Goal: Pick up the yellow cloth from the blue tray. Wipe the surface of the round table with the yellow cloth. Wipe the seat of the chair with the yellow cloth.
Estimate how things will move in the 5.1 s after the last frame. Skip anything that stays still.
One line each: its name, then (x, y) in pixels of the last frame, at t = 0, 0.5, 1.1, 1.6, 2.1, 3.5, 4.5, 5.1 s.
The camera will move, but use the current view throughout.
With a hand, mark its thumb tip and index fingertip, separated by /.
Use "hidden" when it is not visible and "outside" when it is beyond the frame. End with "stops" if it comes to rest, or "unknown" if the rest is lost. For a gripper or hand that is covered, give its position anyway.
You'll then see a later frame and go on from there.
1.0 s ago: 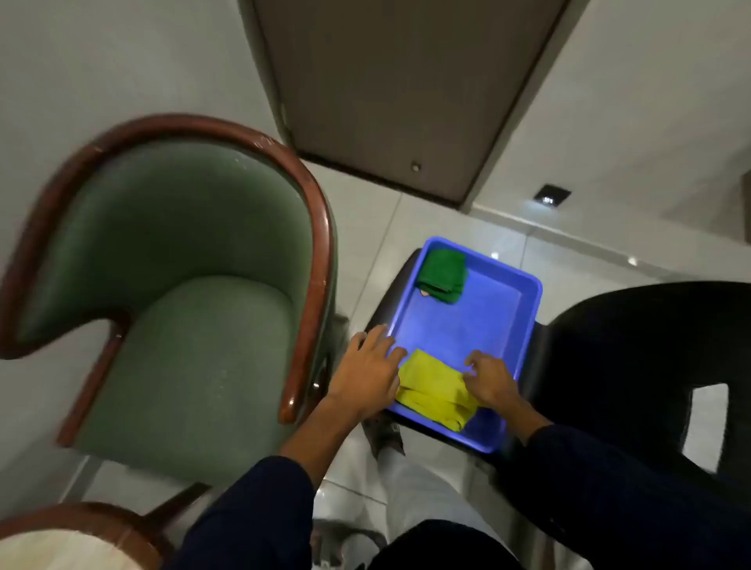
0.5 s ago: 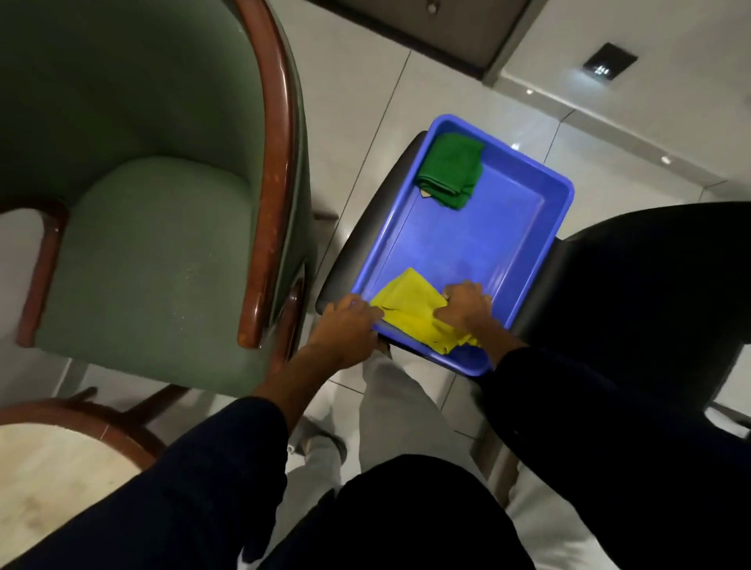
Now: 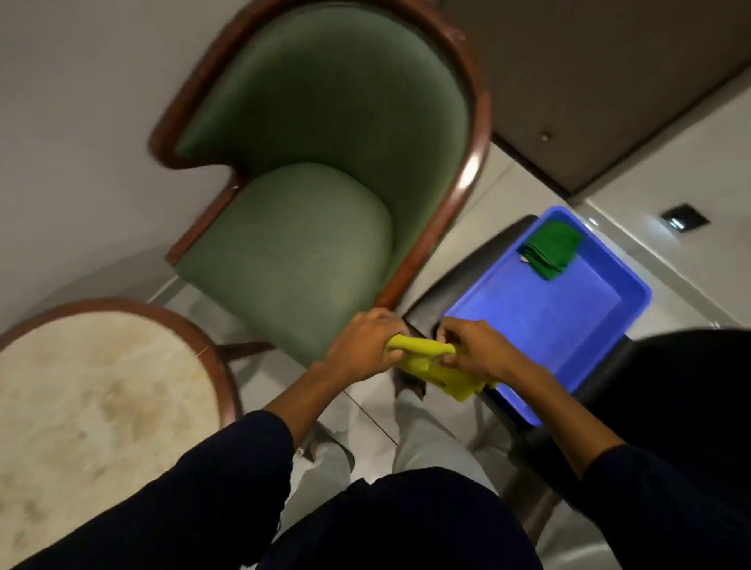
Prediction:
yellow cloth: (434, 364) (189, 426) (159, 361) (120, 388) (163, 407) (329, 259) (318, 285) (288, 330)
left hand: (400, 354)/(403, 339) (181, 445)/(174, 435) (113, 413)/(81, 406) (92, 425)/(78, 415) (108, 412)/(90, 417) (176, 316)/(149, 307) stops
right hand: (439, 362)/(444, 348) (211, 390)/(221, 361) (154, 359)/(187, 326) (121, 411)/(110, 381) (188, 400)/(193, 354) (315, 264)/(348, 249) (313, 297)/(317, 276) (299, 361)/(277, 347)

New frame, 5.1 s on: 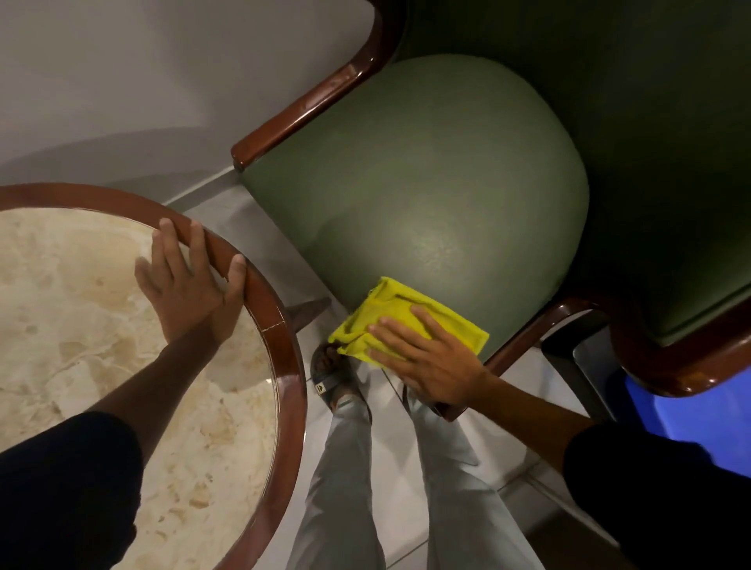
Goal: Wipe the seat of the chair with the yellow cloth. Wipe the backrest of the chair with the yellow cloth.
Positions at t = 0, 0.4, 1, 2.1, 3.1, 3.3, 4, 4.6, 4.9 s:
yellow cloth: (407, 327) (453, 312) (588, 200) outside outside outside (592, 10) outside outside
left hand: (235, 254)/(193, 228) (422, 303)/(402, 255) (558, 247)/(488, 170) outside outside outside outside outside outside
right hand: (399, 369)/(373, 341) (472, 364)/(499, 367) (683, 234)/outside outside outside outside (592, 37)/(558, 4) outside outside

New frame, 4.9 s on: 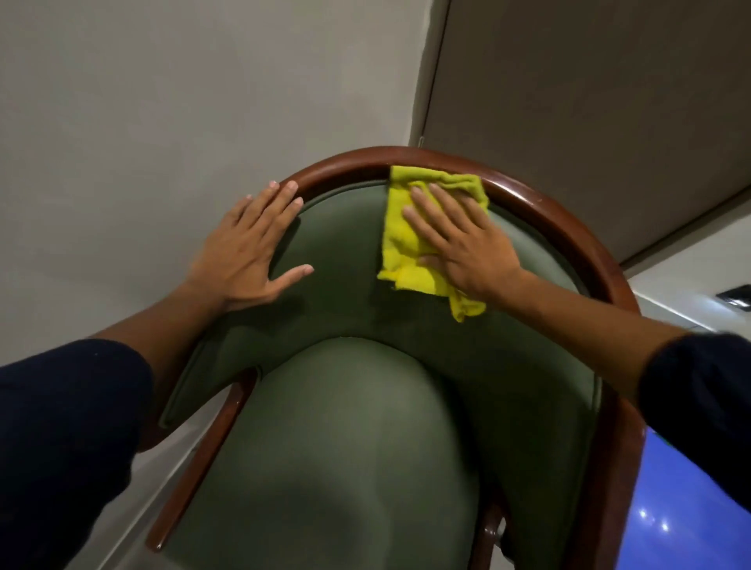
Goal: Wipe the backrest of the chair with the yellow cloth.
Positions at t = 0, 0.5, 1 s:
yellow cloth: (433, 237) (557, 367) (749, 529)
left hand: (308, 266)/(292, 197) (395, 404)/(380, 355) outside
right hand: (423, 256)/(413, 204) (592, 346)/(633, 304) outside

